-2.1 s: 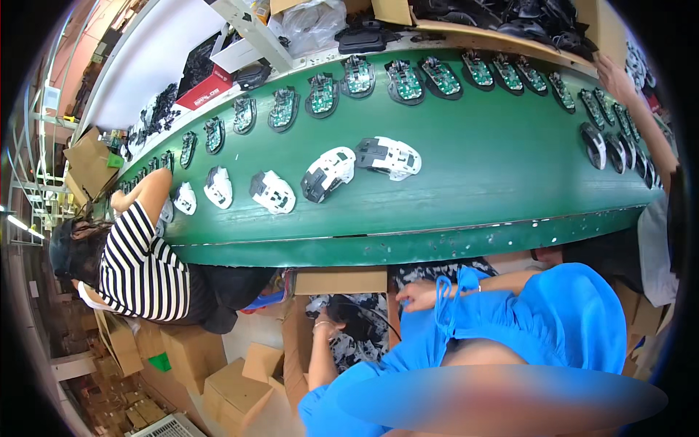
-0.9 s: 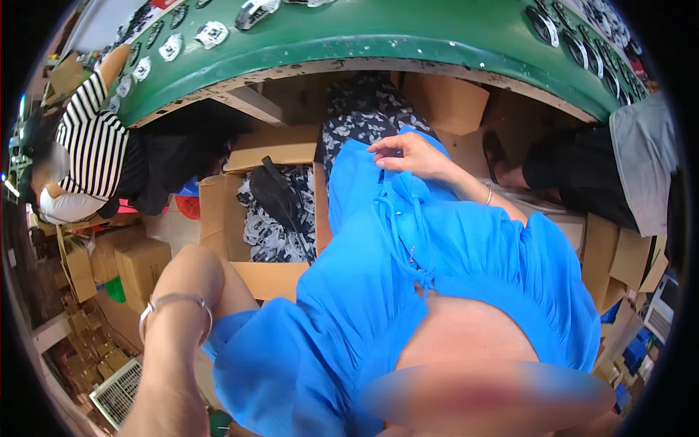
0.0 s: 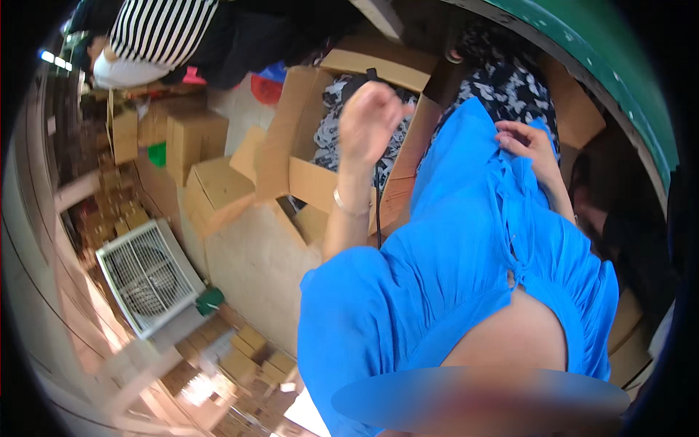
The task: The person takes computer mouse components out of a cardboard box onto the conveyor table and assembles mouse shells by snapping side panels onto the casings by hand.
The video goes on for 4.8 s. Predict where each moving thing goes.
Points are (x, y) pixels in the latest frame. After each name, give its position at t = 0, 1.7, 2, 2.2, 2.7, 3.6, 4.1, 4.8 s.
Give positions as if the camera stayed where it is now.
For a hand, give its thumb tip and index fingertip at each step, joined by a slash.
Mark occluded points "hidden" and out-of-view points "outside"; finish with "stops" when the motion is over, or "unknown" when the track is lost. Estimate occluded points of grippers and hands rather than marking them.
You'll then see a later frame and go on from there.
black fabric pouch: (358, 87) (378, 169) (367, 152) (367, 152) (367, 152) (367, 152) (367, 152) hidden
bunch of white mouse casings: hidden hidden hidden (360, 116) (366, 112) (335, 113) (340, 10) hidden
left hand: (370, 111)/(385, 109) (473, 195)/(468, 193) (378, 121)/(379, 123) (351, 105)/(335, 116) (351, 103)/(337, 113) (350, 111)/(343, 112) (385, 36)/(305, 17) outside
right hand: (501, 140)/(495, 126) (470, 119)/(463, 109) (413, 113)/(409, 110) (385, 121)/(396, 117) (377, 92)/(396, 102) (355, 107)/(356, 106) (410, 41)/outside outside

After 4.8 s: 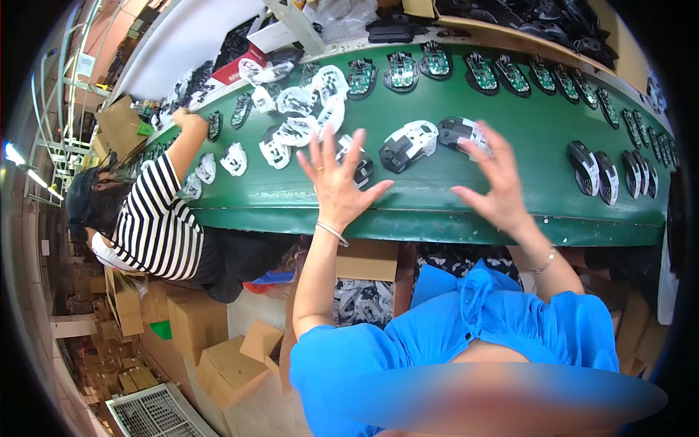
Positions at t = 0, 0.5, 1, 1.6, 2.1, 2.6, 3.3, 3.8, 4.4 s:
bunch of white mouse casings: (300, 101) (308, 80) (302, 87) stops
bunch of black side panels: hidden hidden hidden outside outside outside (310, 59) (346, 88) (346, 88)
white mouse casing: (407, 145) (342, 167) (342, 167) (342, 167) (342, 167) (342, 167) (342, 167) (342, 167) (340, 175)
white mouse casing: (464, 134) (354, 133) stops
black side panel: hidden hidden hidden hidden hidden hidden hidden (416, 70) (431, 136)
black side panel: hidden hidden hidden hidden hidden hidden hidden (409, 64) (432, 124)
left hand: (389, 182)/(362, 132) (309, 116)/(297, 100) (481, 166)/(486, 139) (475, 182)/(484, 170) (477, 183)/(483, 174) (479, 167)/(482, 160) (460, 140)/(459, 130) (409, 113)/(367, 92) (328, 190)/(338, 158)
right hand: (458, 189)/(463, 142) (358, 170)/(350, 128) outside outside outside unknown

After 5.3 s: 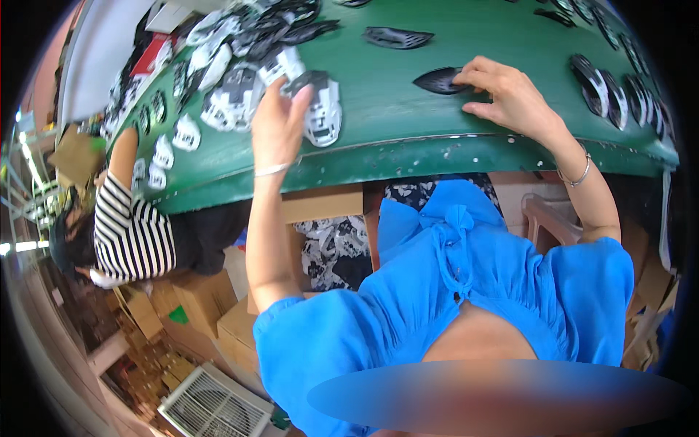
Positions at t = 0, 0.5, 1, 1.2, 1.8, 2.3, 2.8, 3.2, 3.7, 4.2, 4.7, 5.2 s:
white mouse casing: (317, 107) (340, 100) (393, 67) (388, 71) (389, 75) (446, 95) (457, 86) (449, 87) (439, 68) (529, 38) (518, 15) (518, 15)
white mouse casing: (282, 68) (282, 68) (282, 68) (282, 68) (282, 68) (282, 68) (282, 68) (282, 68) (282, 68) (282, 68) (300, 69) (300, 24)
black side panel: (440, 81) (452, 78) (409, 57) (382, 77) (396, 72) (476, 106) (466, 94) (451, 92) (438, 72) (523, 43) (508, 18) (508, 18)
black side panel: (399, 38) (399, 38) (399, 38) (399, 38) (399, 38) (399, 38) (399, 38) (399, 38) (399, 38) (399, 38) (417, 36) (421, 27)
left hand: (309, 96)/(285, 80) (324, 113)/(338, 75) (341, 52)/(407, 51) (354, 55)/(422, 54) (431, 109)/(385, 64) (434, 156)/(419, 74) (431, 140)/(421, 93) (432, 139)/(428, 96) (424, 122)/(424, 98) (385, 120)/(384, 91) (276, 67)/(315, 46) (278, 29)/(313, 10)
right hand: (475, 91)/(465, 76) (461, 77)/(456, 66) (443, 70)/(454, 67) (427, 76)/(441, 71) (433, 102)/(444, 93) (457, 128)/(428, 72) (475, 76)/(461, 69) (459, 118)/(445, 82) (448, 109)/(440, 84) (522, 51)/(538, 38) (452, 45)/(444, 24) (432, 36)/(423, 18)

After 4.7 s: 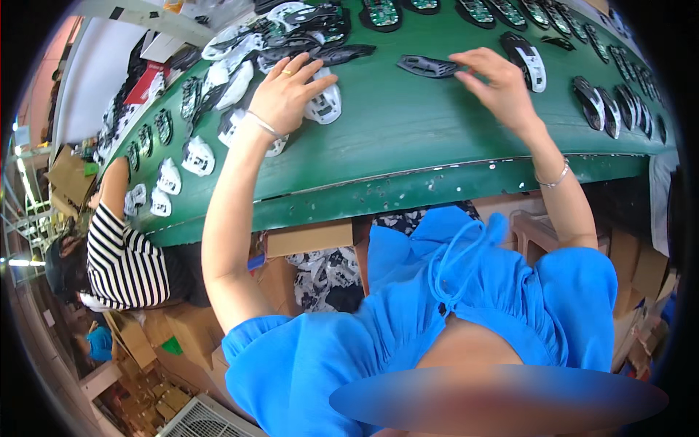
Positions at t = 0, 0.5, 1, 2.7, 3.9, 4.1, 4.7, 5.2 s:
white mouse casing: (320, 96) (332, 52) (398, 78) (400, 99) (492, 53) (551, 66) (562, 55) (562, 55)
white mouse casing: (283, 109) (283, 109) (283, 109) (283, 109) (283, 109) (283, 109) (322, 129) (352, 121)
black side panel: (428, 67) (430, 56) (434, 52) (413, 120) (485, 61) (500, 59) (553, 58) (553, 58)
black side panel: (345, 52) (345, 52) (345, 52) (345, 52) (345, 52) (345, 52) (367, 39) (434, 58)
left hand: (295, 93)/(335, 74) (314, 55)/(342, 39) (406, 95)/(404, 61) (414, 133)/(394, 83) (347, 162)/(335, 129) (296, 127)/(254, 107) (293, 142)/(342, 112) (369, 141)/(321, 100)
right hand: (463, 76)/(456, 57) (443, 67)/(436, 50) (442, 41)/(431, 32) (425, 115)/(396, 70) (502, 61)/(492, 24) (491, 48)/(520, 26) (393, 47)/(384, 33) (445, 51)/(445, 47)

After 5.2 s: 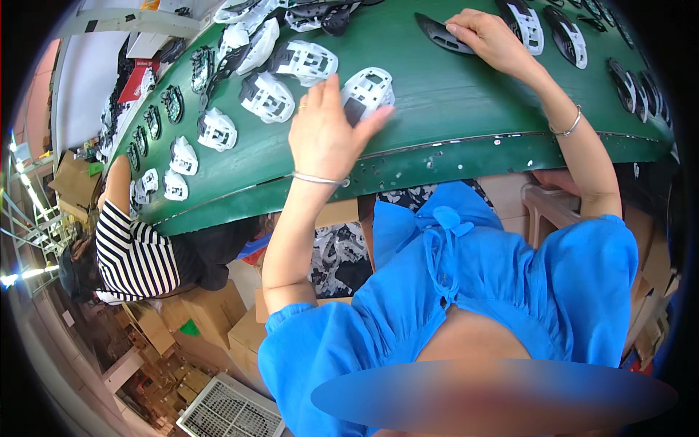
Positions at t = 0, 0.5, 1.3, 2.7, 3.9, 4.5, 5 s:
white mouse casing: (366, 96) (372, 63) (358, 59) (357, 60) (319, 57) (299, 65) (292, 61)
black side panel: (442, 34) (450, 27) (372, 60) (374, 67) (358, 57) stops
left hand: (383, 115)/(332, 77) (372, 62)/(375, 48) (359, 47)/(393, 47) (373, 51)/(385, 45) (386, 85)/(364, 43) (383, 104)/(371, 48) (385, 95)/(354, 46)
right hand: (451, 27)/(450, 23) (463, 26)/(463, 17) (406, 67)/(420, 64) (403, 89)/(425, 89) (379, 54)/(411, 73) (380, 44)/(414, 70) (371, 54)/(403, 73)

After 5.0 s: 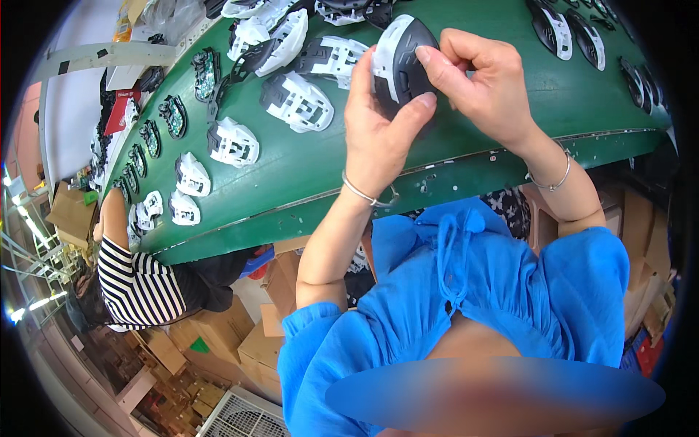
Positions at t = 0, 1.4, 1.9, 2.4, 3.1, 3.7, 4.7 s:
white mouse casing: (395, 66) (453, 120) (532, 13) stops
white mouse casing: (332, 60) (332, 60) (349, 61) (298, 81) (307, 83) (292, 117) (292, 124)
black side panel: (415, 68) (454, 132) hidden hidden hidden (524, 14) (524, 14)
black side panel: hidden hidden hidden outside outside (381, 43) (365, 93)
left hand: (433, 103)/(390, 49) (421, 137)/(415, 82) (347, 75)/(375, 40) (294, 95)/(313, 54) (296, 52)/(334, 41) (278, 71)/(345, 44) (295, 69)/(337, 56)
right hand: (420, 59)/(450, 81) (469, 125)/(454, 78) outside outside outside (399, 46)/outside (370, 87)/(405, 93)

